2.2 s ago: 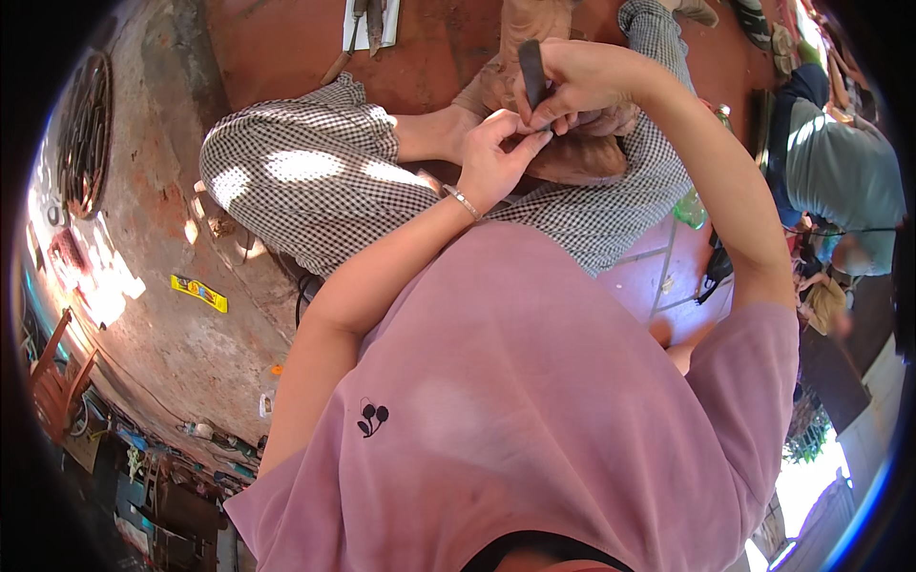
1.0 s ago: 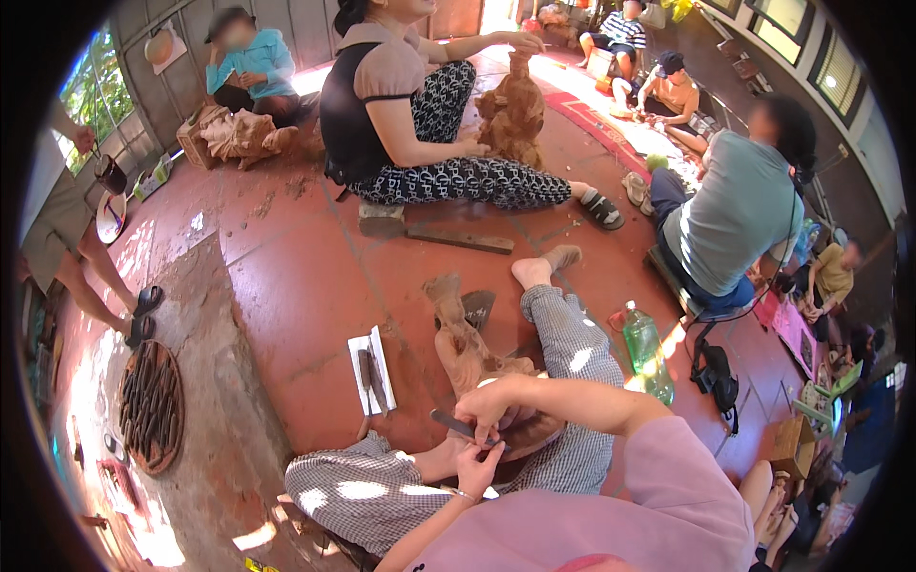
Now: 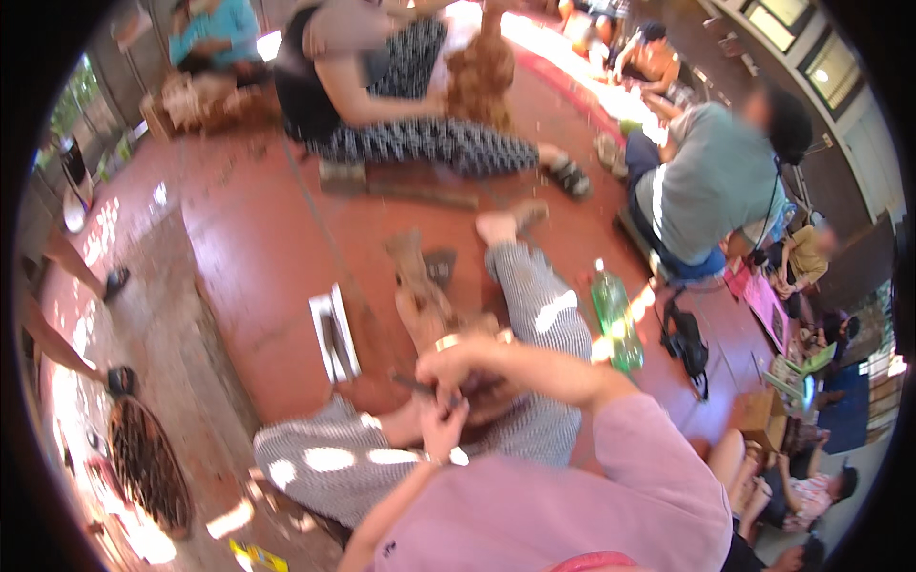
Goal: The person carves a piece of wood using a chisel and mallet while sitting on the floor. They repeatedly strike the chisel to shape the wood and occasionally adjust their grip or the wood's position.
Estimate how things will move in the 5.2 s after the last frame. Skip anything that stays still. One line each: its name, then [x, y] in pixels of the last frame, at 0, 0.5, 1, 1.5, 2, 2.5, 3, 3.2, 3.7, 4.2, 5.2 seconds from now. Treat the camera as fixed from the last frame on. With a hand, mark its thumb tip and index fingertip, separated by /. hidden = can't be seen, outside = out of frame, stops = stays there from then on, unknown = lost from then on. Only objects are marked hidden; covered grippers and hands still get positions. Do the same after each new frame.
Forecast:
flat dark metal carving blade: [419, 388] [418, 381] [424, 387] [415, 379] [434, 373] [505, 357] [507, 362] [508, 365] [505, 357] stops
left hand: [464, 404]/[459, 400] [458, 399]/[456, 402] [460, 403]/[457, 407] [454, 399]/[453, 405] [460, 397]/[457, 401] [482, 431]/[482, 409] [532, 432]/[499, 380] [532, 433]/[497, 381] [531, 428]/[496, 374] [527, 428]/[496, 374] [520, 425]/[496, 377]
right hand: [445, 410]/[443, 398] [438, 401]/[434, 392] [442, 404]/[438, 395] [437, 400]/[435, 391] [447, 392]/[447, 384] [491, 366]/[490, 363] stops

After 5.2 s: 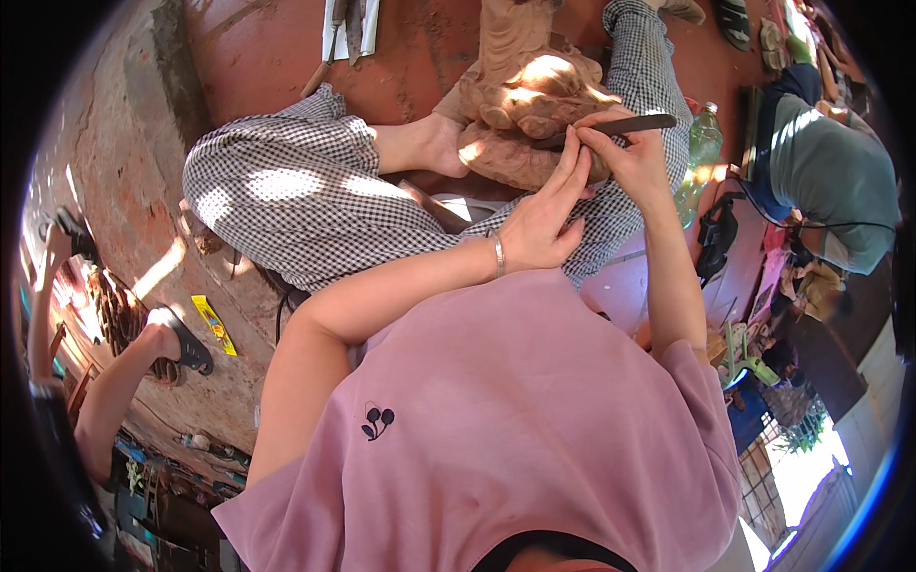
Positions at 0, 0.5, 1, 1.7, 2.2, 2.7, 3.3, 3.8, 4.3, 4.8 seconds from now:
flat dark metal carving blade: [613, 127] [602, 132] [602, 125] [603, 124] [598, 119] [599, 125] [572, 113] [580, 114] [583, 112] [582, 128]
left hand: [574, 222]/[586, 146] [571, 224]/[586, 151] [569, 220]/[586, 149] [574, 229]/[588, 155] [583, 233]/[593, 157] [576, 239]/[590, 164] [542, 212]/[566, 152] [539, 209]/[566, 150] [552, 213]/[570, 141] [558, 215]/[578, 150]
right hand: [584, 133]/[580, 127] [582, 137]/[577, 128] [577, 133]/[574, 126] [575, 133]/[572, 125] [572, 135]/[570, 124] [574, 136]/[572, 127] [548, 135]/[549, 125] [555, 131]/[560, 106] [556, 129]/[564, 119] [561, 137]/[571, 124]

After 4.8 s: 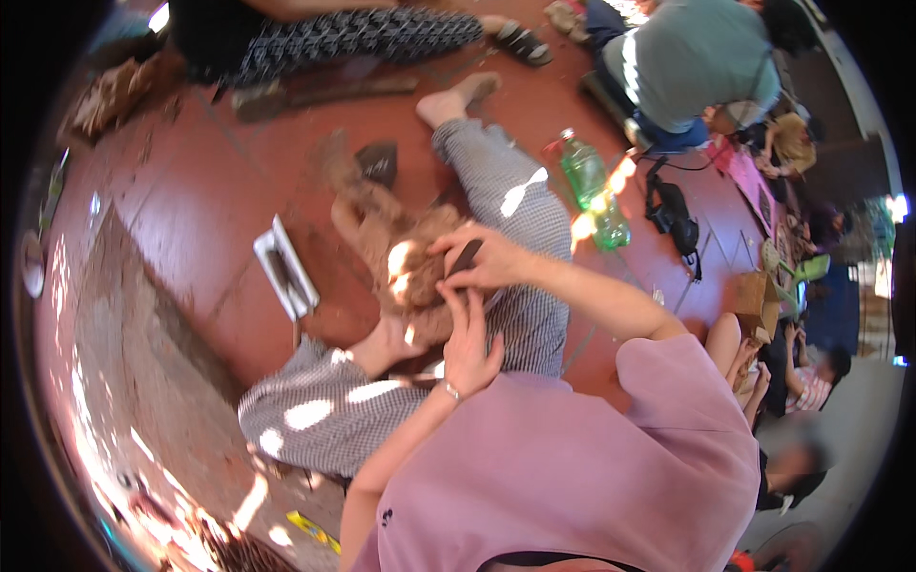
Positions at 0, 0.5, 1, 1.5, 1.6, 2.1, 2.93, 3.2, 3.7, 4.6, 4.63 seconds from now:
flat dark metal carving blade: [459, 266] [468, 264] [464, 278] [460, 288] [459, 278] [453, 274] [460, 275] [464, 267] [469, 277] [454, 288] [454, 289]
left hand: [494, 333]/[467, 283] [509, 340]/[487, 288] [495, 345]/[477, 299] [498, 356]/[483, 307] [501, 351]/[489, 299] [500, 352]/[491, 302] [495, 354]/[488, 308] [494, 345]/[489, 300] [487, 348]/[484, 305] [483, 367]/[480, 333] [483, 368]/[479, 334]
right hand: [450, 285]/[452, 269] [462, 277]/[465, 271] [452, 290]/[457, 281] [446, 293]/[452, 282] [445, 286]/[452, 276] [438, 289]/[447, 278] [449, 290]/[451, 281] [454, 281]/[454, 272] [457, 290]/[456, 283] [438, 306]/[444, 293] [436, 306]/[442, 294]

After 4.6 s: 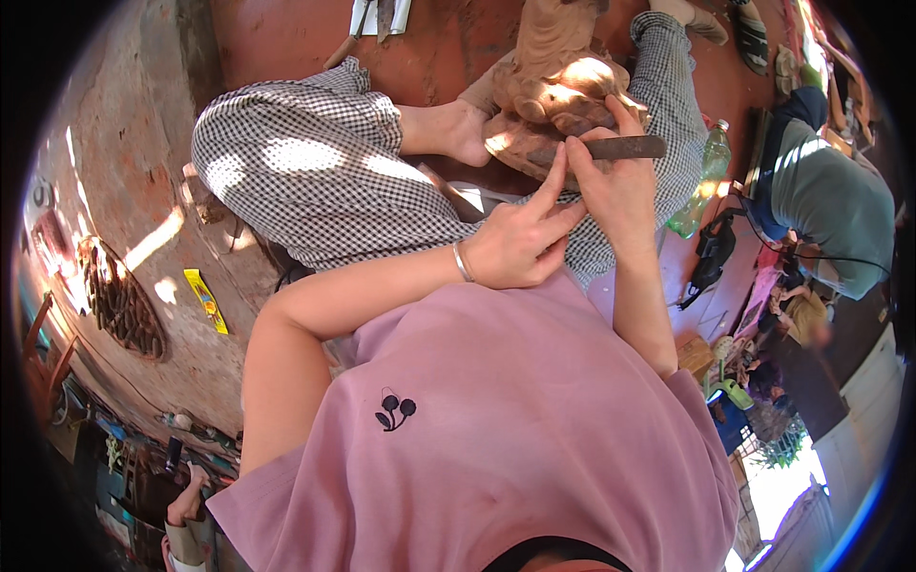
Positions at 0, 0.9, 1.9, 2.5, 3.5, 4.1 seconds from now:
flat dark metal carving blade: [604, 149] [617, 146] [616, 128] [602, 123] [678, 155] [635, 144]
left hand: [556, 241]/[588, 210] [569, 238]/[604, 214] [573, 250]/[612, 203] [564, 254]/[606, 196] [553, 217]/[581, 194] [539, 150]/[540, 138]
right hand: [571, 145]/[584, 140] [585, 139]/[591, 141] [589, 131]/[601, 126] [576, 126]/[592, 106] [635, 140]/[639, 133] [609, 152]/[613, 136]

